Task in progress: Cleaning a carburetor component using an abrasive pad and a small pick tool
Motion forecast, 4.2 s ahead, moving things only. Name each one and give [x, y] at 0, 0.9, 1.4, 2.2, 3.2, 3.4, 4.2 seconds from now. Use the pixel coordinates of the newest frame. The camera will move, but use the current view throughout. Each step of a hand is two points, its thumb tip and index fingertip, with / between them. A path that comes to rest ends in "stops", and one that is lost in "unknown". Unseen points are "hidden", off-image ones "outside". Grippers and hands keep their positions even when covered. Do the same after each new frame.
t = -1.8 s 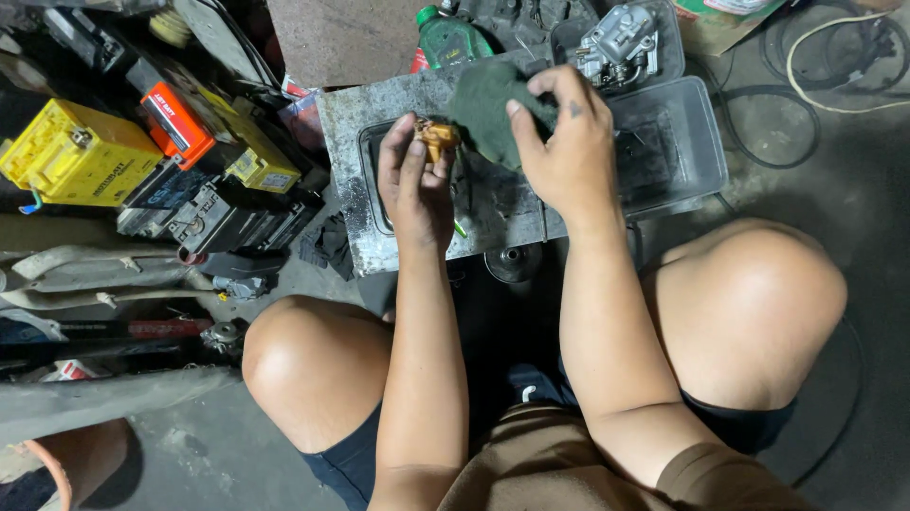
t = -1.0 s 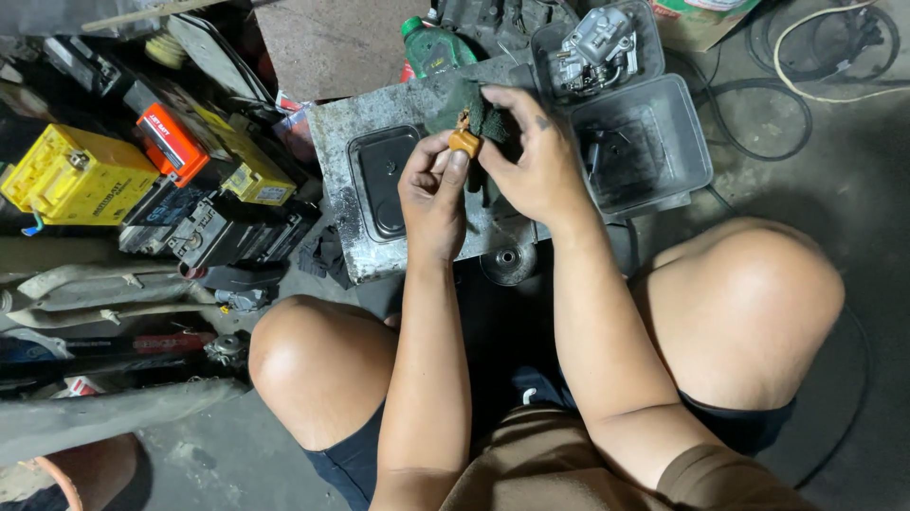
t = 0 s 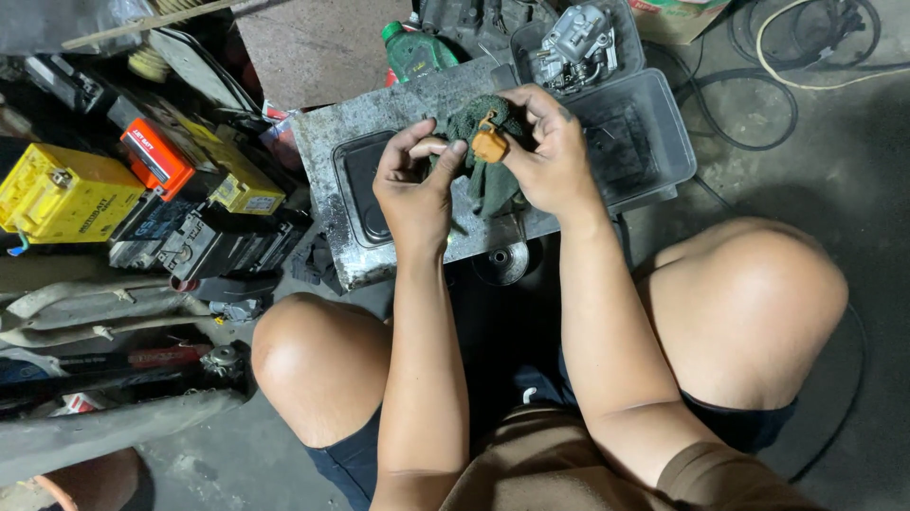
orange carburetor float: [489, 141] [505, 131] [490, 142] [506, 125] [460, 121] [453, 118] [447, 142]
dark green cleaning cloth: [486, 153] [513, 142] [502, 128] [489, 126] [503, 112] [502, 111] [485, 126]
left hand: [458, 145]/[430, 125] [494, 160]/[492, 126] [504, 158]/[479, 111] [491, 152]/[475, 113] [455, 144]/[442, 117] [445, 142]/[435, 112] [414, 148]/[440, 118]
right hand: [486, 132]/[492, 105] [505, 121]/[511, 89] [507, 138]/[488, 88] [528, 127]/[499, 75] [528, 89]/[519, 63] [540, 89]/[536, 56] [487, 139]/[486, 115]

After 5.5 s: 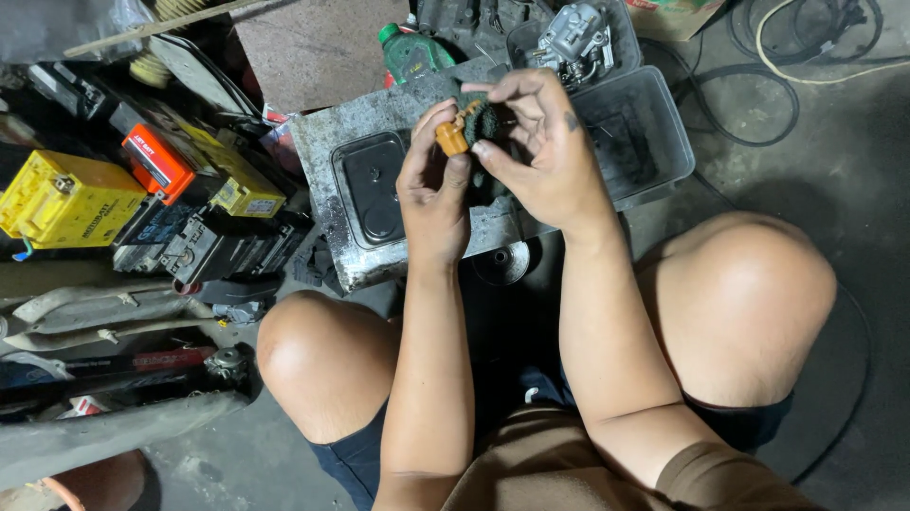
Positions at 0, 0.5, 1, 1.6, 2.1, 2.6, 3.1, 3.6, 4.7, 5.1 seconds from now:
orange carburetor float: [455, 132] [493, 134] [496, 134] [491, 146] [485, 132] [493, 142] [496, 153] [490, 146] [459, 140] [476, 151]
dark green cleaning cloth: [486, 139] [480, 121] [492, 153] [480, 143] [499, 145] [487, 159] [500, 183] [498, 179] [493, 154] [503, 155]
left hand: [459, 153]/[455, 116] [487, 166]/[431, 94] [465, 145]/[453, 116] [465, 145]/[414, 107] [438, 145]/[423, 123] [441, 144]/[443, 128] [495, 173]/[473, 124] [493, 172]/[468, 129] [478, 156]/[453, 126] [492, 161]/[474, 126]
right hand: [477, 147]/[496, 100] [514, 126]/[505, 86] [508, 120]/[543, 90] [505, 127]/[529, 92] [502, 122]/[532, 89] [492, 130]/[486, 107] [488, 153]/[486, 128] [503, 145]/[491, 129] [499, 136]/[486, 109] [497, 131]/[497, 120]

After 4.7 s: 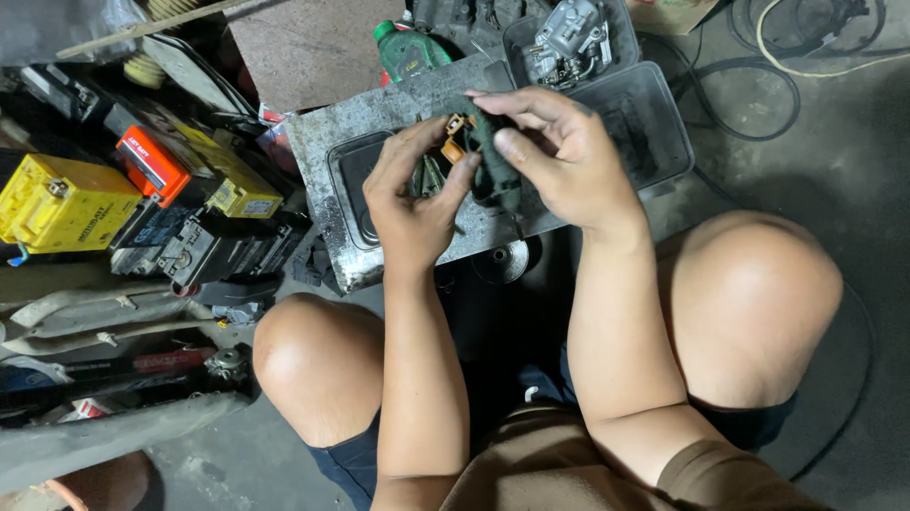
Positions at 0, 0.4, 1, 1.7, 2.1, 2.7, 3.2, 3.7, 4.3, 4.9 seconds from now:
orange carburetor float: [455, 139] [472, 150] [464, 156] [459, 144] [460, 146] [447, 136] [458, 149] [458, 150] [483, 129] [453, 117]
dark green cleaning cloth: [489, 153] [500, 154] [497, 160] [491, 171] [494, 151] [482, 143] [495, 192] [488, 186] [500, 183] [488, 153]
left hand: [474, 155]/[448, 125] [488, 160]/[470, 125] [489, 165]/[467, 130] [464, 155]/[447, 118] [478, 159]/[464, 123] [448, 147]/[438, 115] [444, 171]/[450, 129] [436, 168]/[442, 128] [489, 176]/[466, 158] [446, 142]/[452, 145]
right hand: [495, 135]/[482, 108] [494, 129]/[493, 118] [493, 146]/[482, 120] [502, 141]/[479, 114] [484, 154]/[485, 122] [470, 163]/[469, 114] [473, 179]/[473, 142] [496, 173]/[479, 128] [512, 167]/[503, 96] [463, 172]/[478, 117]

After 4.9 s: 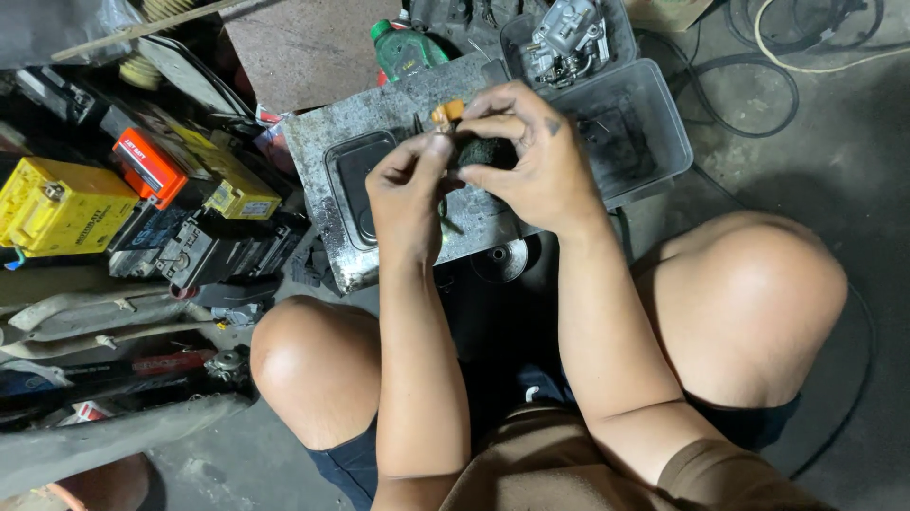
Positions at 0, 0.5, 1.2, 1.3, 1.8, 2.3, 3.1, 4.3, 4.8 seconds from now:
orange carburetor float: [448, 116] [453, 126] [446, 134] [451, 138] [442, 148] [444, 155] [442, 153] [473, 155] [464, 142]
dark green cleaning cloth: [483, 152] [479, 157] [493, 142] [498, 139] [483, 160] [487, 169] [477, 151] [509, 149] [498, 149]
left hand: [441, 141]/[447, 144] [449, 150]/[445, 136] [456, 145]/[441, 123] [466, 151]/[443, 129] [476, 169]/[441, 131] [488, 172]/[447, 134] [473, 173]/[445, 132] [499, 173]/[484, 156] [491, 166]/[463, 136]
right hand: [459, 172]/[473, 116] [462, 157]/[477, 124] [497, 106]/[512, 92] [493, 109]/[511, 88] [467, 142]/[467, 121] [469, 148]/[469, 129] [466, 147]/[463, 119] [490, 135]/[483, 118] [486, 124]/[492, 115]

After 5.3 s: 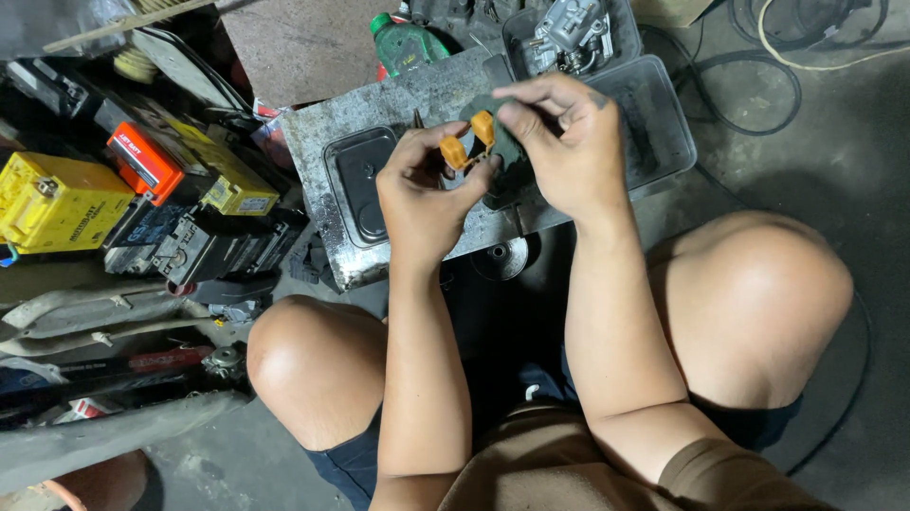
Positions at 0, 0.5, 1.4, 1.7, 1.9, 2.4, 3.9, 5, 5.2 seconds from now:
orange carburetor float: [468, 142] [463, 157] [415, 151] [422, 151] [429, 150] [437, 147] [532, 71] stops
dark green cleaning cloth: [498, 149] [509, 157] [470, 153] [461, 147] stops
thin dark pick tool with green end: [446, 220] [446, 220] [446, 220] [446, 220] [446, 220] [446, 220] [446, 220] [402, 197] [400, 189]
left hand: [493, 159]/[465, 131] [486, 167]/[465, 143] [446, 159]/[404, 144] [446, 160]/[404, 135] [456, 161]/[413, 136] [457, 163]/[437, 137] [369, 206]/[374, 210] [413, 211]/[379, 200] [386, 200]/[360, 200]
right hand: [498, 106]/[497, 98] [471, 142]/[476, 124] [479, 139]/[474, 122] [474, 132]/[479, 122] [464, 106]/[464, 144] [457, 164]/[434, 116] [525, 89]/[543, 54] [426, 219]/[427, 192] [429, 200]/[427, 182]

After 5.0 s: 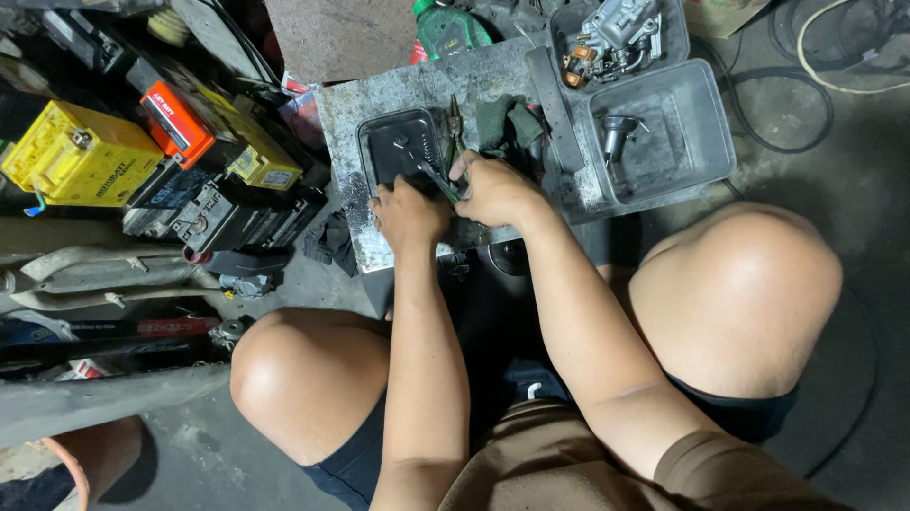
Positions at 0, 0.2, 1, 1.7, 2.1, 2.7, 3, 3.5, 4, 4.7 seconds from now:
dark green cleaning cloth: [506, 128] [506, 128] [494, 135] [505, 126] [512, 119] [531, 97] [536, 136] [522, 146] [495, 129] [494, 142]
long metal coil spring: [414, 145] [402, 153] [383, 111] [433, 98] [481, 88] [511, 83] [528, 120] [496, 129] [472, 134] hidden
left hand: [439, 199]/[406, 185] [416, 185]/[388, 183] [386, 141]/[388, 138] [453, 152]/[446, 136] [496, 142]/[480, 109] [515, 144]/[516, 115] [474, 137]/[465, 104] [455, 118]/[465, 121] [476, 122]/[429, 107] [483, 124]/[404, 81]
right hand: [455, 207]/[457, 180] [460, 188]/[459, 170] [496, 156]/[508, 145] [508, 109]/[521, 107] [538, 97]/[523, 81] [526, 110]/[535, 66] [546, 127]/[548, 70] [509, 159]/[516, 104] [515, 145]/[516, 120] [485, 190]/[482, 158]

